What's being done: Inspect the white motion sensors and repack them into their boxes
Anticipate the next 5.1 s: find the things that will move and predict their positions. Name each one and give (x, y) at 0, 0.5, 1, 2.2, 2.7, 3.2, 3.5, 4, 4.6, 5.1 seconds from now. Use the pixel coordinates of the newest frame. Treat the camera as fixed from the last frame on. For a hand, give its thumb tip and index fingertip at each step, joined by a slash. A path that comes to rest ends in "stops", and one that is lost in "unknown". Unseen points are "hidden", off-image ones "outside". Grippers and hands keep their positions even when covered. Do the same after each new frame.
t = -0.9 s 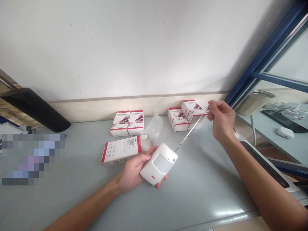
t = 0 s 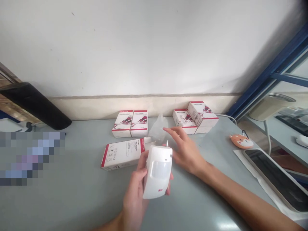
white motion sensor: (158, 172) (163, 173) (164, 164) (160, 160) (157, 156) (158, 153) (161, 155) (170, 150) (170, 151) (172, 152)
clear plastic bag: (158, 129) (158, 129) (167, 133) (171, 128) (160, 132) (162, 140) (161, 142) (170, 145) (170, 149) (173, 151)
left hand: (150, 164)/(163, 156) (152, 171)/(153, 156) (162, 161)/(159, 147) (157, 157)/(156, 144) (153, 152)/(153, 145) (143, 144)/(158, 143) (149, 148)/(157, 143) (166, 162)/(162, 140) (170, 165)/(163, 143) (167, 163)/(161, 149)
right hand: (166, 144)/(164, 129) (165, 140)/(163, 135) (173, 135)/(174, 137) (173, 150)/(171, 149) (169, 158)/(166, 158) (175, 163)/(174, 167) (171, 148)/(161, 152) (177, 159)/(168, 152) (177, 161)/(173, 155) (181, 157)/(178, 163)

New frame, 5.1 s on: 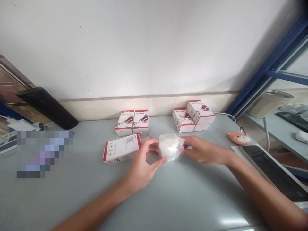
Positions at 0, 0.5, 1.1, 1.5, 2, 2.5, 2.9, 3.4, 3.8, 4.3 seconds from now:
white motion sensor: (170, 148) (169, 147) (169, 147) (169, 149) (169, 150) (151, 136) (149, 140) (161, 143) (164, 149) (161, 141)
clear plastic bag: (171, 146) (170, 145) (171, 144) (170, 144) (170, 148) (152, 137) (149, 139) (162, 140) (164, 150) (161, 141)
left hand: (166, 158)/(160, 145) (165, 156)/(162, 145) (165, 155)/(160, 141) (164, 158)/(161, 145) (167, 164)/(165, 155) (156, 143)/(157, 140) (159, 146)/(158, 144) (158, 153)/(155, 136) (160, 149)/(160, 144) (149, 152)/(159, 131)
right hand: (178, 152)/(176, 158) (178, 152)/(175, 154) (178, 153)/(173, 152) (179, 151)/(168, 148) (172, 168)/(167, 162) (170, 144)/(166, 134) (167, 145)/(168, 134) (178, 134)/(184, 136) (181, 132)/(182, 140) (175, 133)/(179, 144)

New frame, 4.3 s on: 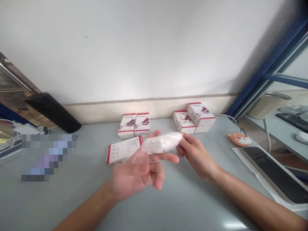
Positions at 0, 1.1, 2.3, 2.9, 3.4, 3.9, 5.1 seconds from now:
white motion sensor: (164, 143) (171, 139) (163, 137) (159, 147) (156, 154) (162, 156) hidden
clear plastic bag: (164, 143) (171, 136) (165, 137) (160, 146) (156, 153) (162, 155) hidden
red and white sensor box: (124, 151) (141, 148) (156, 149) (162, 148) (158, 157) (160, 158) (155, 158)
white mounting bracket: (188, 118) (188, 118) (188, 118) (188, 118) (188, 118) (188, 118) (154, 153)
left hand: (153, 154)/(161, 133) (150, 140)/(144, 134) (174, 153)/(148, 133) (169, 166)/(161, 149) (155, 166)/(142, 140) (155, 168)/(157, 149) (161, 165)/(153, 158)
right hand: (177, 135)/(181, 146) (168, 159)/(169, 125) (174, 158)/(167, 140) (176, 158)/(167, 150) (175, 157)/(164, 149) (170, 164)/(171, 151) (173, 154)/(152, 157)

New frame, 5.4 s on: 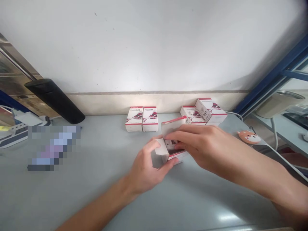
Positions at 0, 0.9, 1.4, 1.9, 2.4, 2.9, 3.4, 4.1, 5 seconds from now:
red and white sensor box: (171, 148) (177, 145) (177, 145) (175, 144) (174, 147) (177, 151) (170, 146) (136, 109) (131, 111)
small white mount joint: (190, 114) (190, 114) (193, 120) (186, 133) hidden hidden hidden hidden hidden
left hand: (173, 159)/(167, 150) (168, 159)/(167, 144) (168, 159)/(167, 142) (168, 158)/(168, 142) (166, 153)/(156, 133) (171, 153)/(174, 139) (165, 144)/(161, 135) unknown
right hand: (188, 144)/(167, 145) (191, 122)/(189, 114) (194, 120)/(191, 121) (194, 142)/(190, 145) (187, 143)/(188, 128) (190, 146)/(193, 141) (177, 155)/(178, 133) (133, 123)/(127, 113) (203, 116)/(209, 104)

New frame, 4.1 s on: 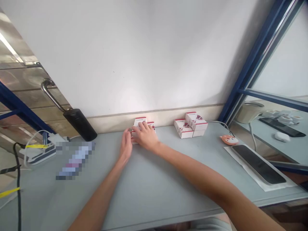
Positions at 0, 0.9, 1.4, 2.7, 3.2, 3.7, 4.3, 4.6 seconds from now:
red and white sensor box: (196, 120) (195, 118) (184, 119) (169, 138) (174, 141) (170, 137) (169, 139) (164, 138)
white mounting bracket: hidden hidden hidden hidden (176, 143) (173, 139) (171, 137) (166, 132)
right hand: (138, 135)/(133, 128) (191, 126)/(195, 117) (191, 124)/(188, 117) (177, 143)/(173, 128) (186, 128)/(180, 128) (189, 141)/(183, 140) (180, 144)/(173, 145) (186, 131)/(187, 132)

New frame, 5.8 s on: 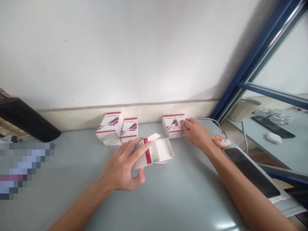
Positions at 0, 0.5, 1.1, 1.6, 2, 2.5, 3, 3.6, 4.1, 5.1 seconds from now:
red and white sensor box: (148, 152) (144, 156) (138, 152) (132, 156) (123, 156) stops
white motion sensor: (154, 153) (152, 151) (149, 149) (162, 143) (167, 146) (165, 165) (152, 165) (161, 173) (143, 179) (142, 185)
clear plastic bag: (155, 153) (153, 150) (151, 148) (163, 139) (169, 141) (177, 127) (150, 130) stops
left hand: (138, 165)/(151, 143) (137, 167)/(151, 142) (131, 163)/(143, 141) (125, 166)/(139, 143) (163, 158)/(162, 145) (162, 165)/(174, 164) (145, 149)/(164, 160) (155, 166)/(166, 161) (139, 168)/(149, 180) (136, 174)/(149, 191)
right hand: (185, 124)/(181, 121) (155, 159)/(152, 160) (159, 149)/(158, 152) (174, 129)/(173, 134) (177, 124)/(172, 129) (183, 104)/(182, 107) (154, 114)/(150, 114) (179, 120)/(174, 130) (188, 115)/(186, 122) (205, 107)/(198, 114)

